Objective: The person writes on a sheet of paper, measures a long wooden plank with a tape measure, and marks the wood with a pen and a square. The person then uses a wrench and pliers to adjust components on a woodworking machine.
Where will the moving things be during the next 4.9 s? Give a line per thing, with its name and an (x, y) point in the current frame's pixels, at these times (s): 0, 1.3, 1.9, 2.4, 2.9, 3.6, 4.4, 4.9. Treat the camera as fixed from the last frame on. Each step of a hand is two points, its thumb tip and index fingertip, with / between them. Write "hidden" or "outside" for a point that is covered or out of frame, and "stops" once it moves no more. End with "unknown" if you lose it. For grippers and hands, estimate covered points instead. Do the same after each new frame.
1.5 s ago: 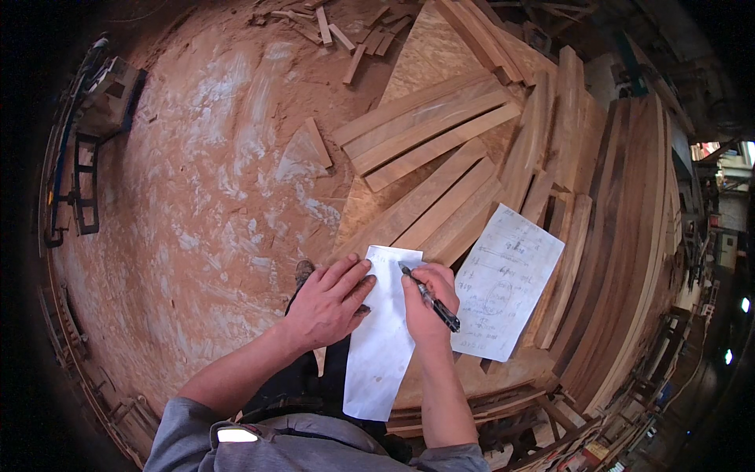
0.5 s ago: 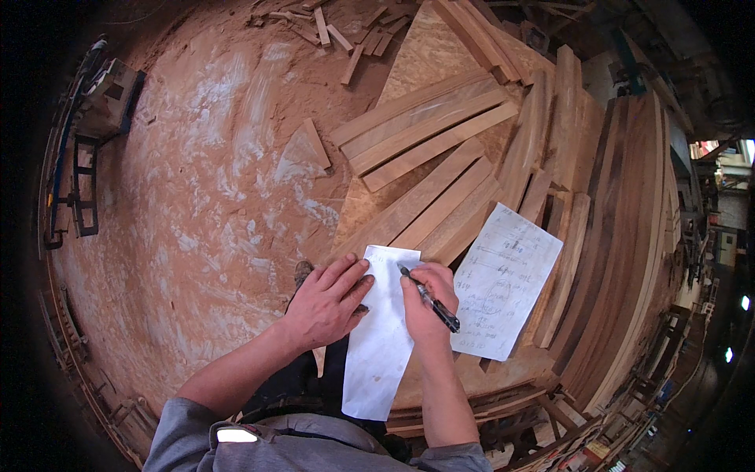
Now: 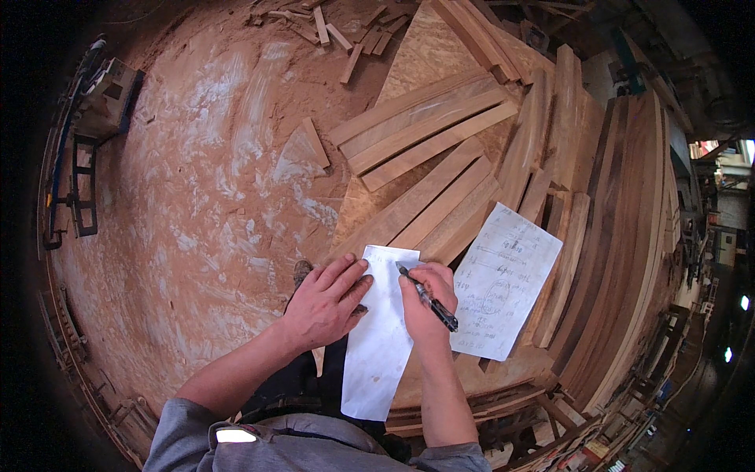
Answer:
folded white paper sheet: (379, 330) hidden (379, 332) hidden hidden (383, 330) (370, 309) (139, 273)
black pen: (428, 297) (431, 299) (436, 300) (421, 307) (423, 306) (470, 319) (424, 341) (170, 298)
right hand: (402, 281)/(412, 275) (406, 281)/(414, 276) (407, 283)/(416, 278) (392, 293)/(405, 285) (400, 290)/(409, 284) (455, 295)/(460, 285) (411, 327)/(418, 309) (159, 302)/(163, 283)

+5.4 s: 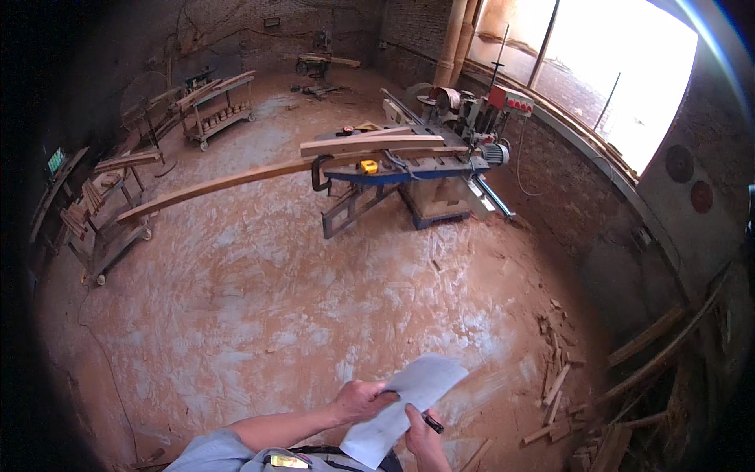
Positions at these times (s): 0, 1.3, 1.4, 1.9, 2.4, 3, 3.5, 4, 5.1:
folded white paper sheet: (401, 407) (454, 197) (446, 185) (404, 175) (458, 141) (458, 148) (458, 151) (465, 149) (475, 181)
black pen: (427, 420) (459, 202) (451, 189) (416, 178) (465, 141) (469, 150) (470, 146) (480, 144) (490, 185)
yellow tape measure: (368, 166) (372, 169) (374, 168) (394, 162) (271, 165) (269, 158) (272, 159) (278, 159) (284, 158)
left hand: (396, 396)/(394, 390) (378, 180)/(369, 179) (375, 174)/(375, 178) (404, 176)/(399, 177) (272, 173)/(273, 172) (273, 163)/(270, 167) (274, 164)/(272, 167) (280, 164)/(278, 167) (287, 161)/(283, 164)
right hand: (407, 408)/(406, 399) (447, 197)/(446, 199) (439, 186)/(436, 190) (403, 179)/(398, 180) (455, 141)/(451, 145) (458, 153)/(460, 158) (461, 149)/(462, 149) (469, 141)/(473, 145) (476, 182)/(484, 186)

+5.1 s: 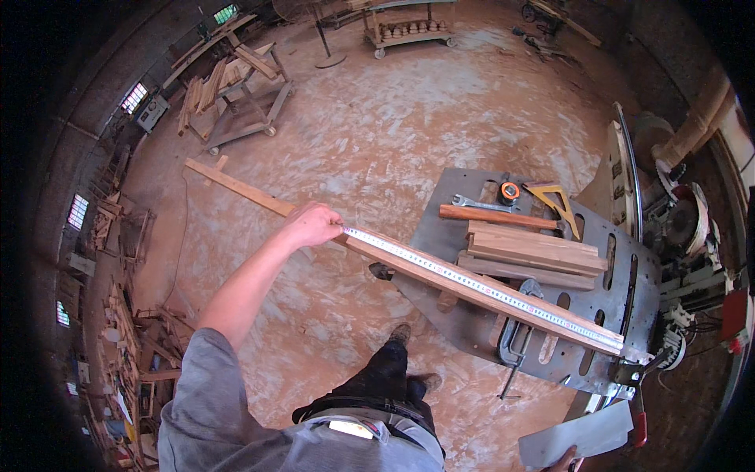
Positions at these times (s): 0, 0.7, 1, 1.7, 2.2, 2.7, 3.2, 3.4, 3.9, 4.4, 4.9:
folded white paper sheet: (578, 435) (564, 435) (561, 438) (520, 466) (455, 469) (453, 471) (483, 420) (494, 374) (500, 355) (509, 351) (498, 350)
black pen: (573, 465) (560, 467) (549, 471) outside outside outside (481, 461) (506, 418) (518, 389) (546, 350) (536, 347)
yellow tape measure: (330, 227) (325, 224) (338, 299) (434, 324) (444, 309) (452, 295) (474, 345) (476, 337) hidden hidden hidden
left hand: (340, 230)/(339, 224) (336, 233)/(334, 226) (368, 295)/(363, 295) (450, 324)/(449, 311) (457, 330)/(469, 323) (453, 331)/(469, 314) (469, 362)/(489, 341) (472, 324)/(505, 319) (490, 326)/(504, 323) (489, 325)/(501, 320) (481, 330)/(492, 323)
right hand: (571, 447)/(577, 446) (560, 448)/(566, 443) (551, 451)/(556, 444) outside outside/(446, 470) outside (474, 436)/(477, 429) (492, 392)/(491, 382) (501, 371)/(498, 364) (537, 334)/(542, 321) (518, 326)/(529, 321)

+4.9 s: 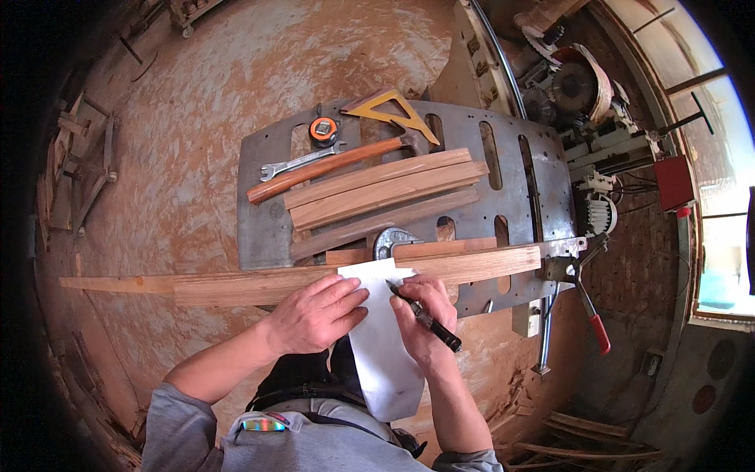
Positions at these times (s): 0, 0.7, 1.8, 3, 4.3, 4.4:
black pen: (425, 316) (420, 316) (404, 318) (406, 320) (420, 315) (420, 315)
right hand: (393, 300)/(402, 290) (389, 300)/(401, 292) (375, 305)/(384, 295) (376, 307)/(385, 297) (391, 302)/(400, 294) (390, 302)/(400, 294)

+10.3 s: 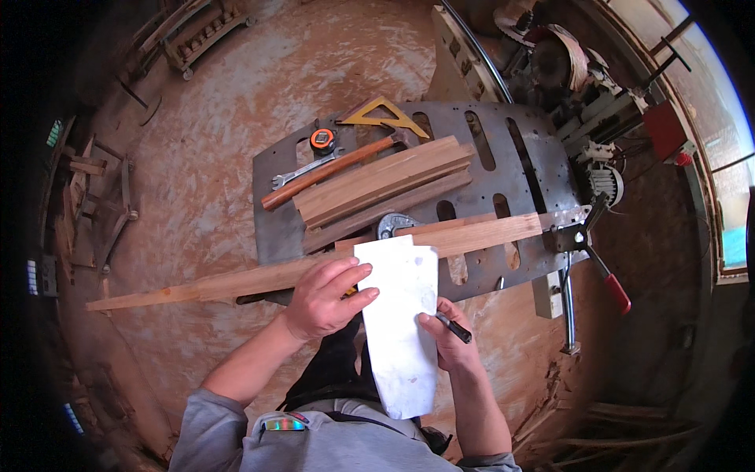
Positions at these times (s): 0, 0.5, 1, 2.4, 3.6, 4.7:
folded white paper sheet: (400, 321) (484, 364) (428, 468) (390, 336) (358, 305) (353, 301)
black pen: (452, 326) (493, 401) outside (404, 354) (422, 293) (405, 283)
yellow tape measure: (349, 290) (343, 290) (338, 282) (273, 327) hidden hidden
left hand: (361, 297)/(373, 291) (340, 321)/(348, 290) (337, 292)/(347, 268) (299, 332)/(304, 309) (339, 302)/(349, 274) (339, 293)/(352, 266)
right hand: (420, 315)/(419, 302) (491, 379)/(495, 374) outside/(442, 469) (398, 336)/(403, 331) (399, 278)/(406, 249) (375, 275)/(384, 262)

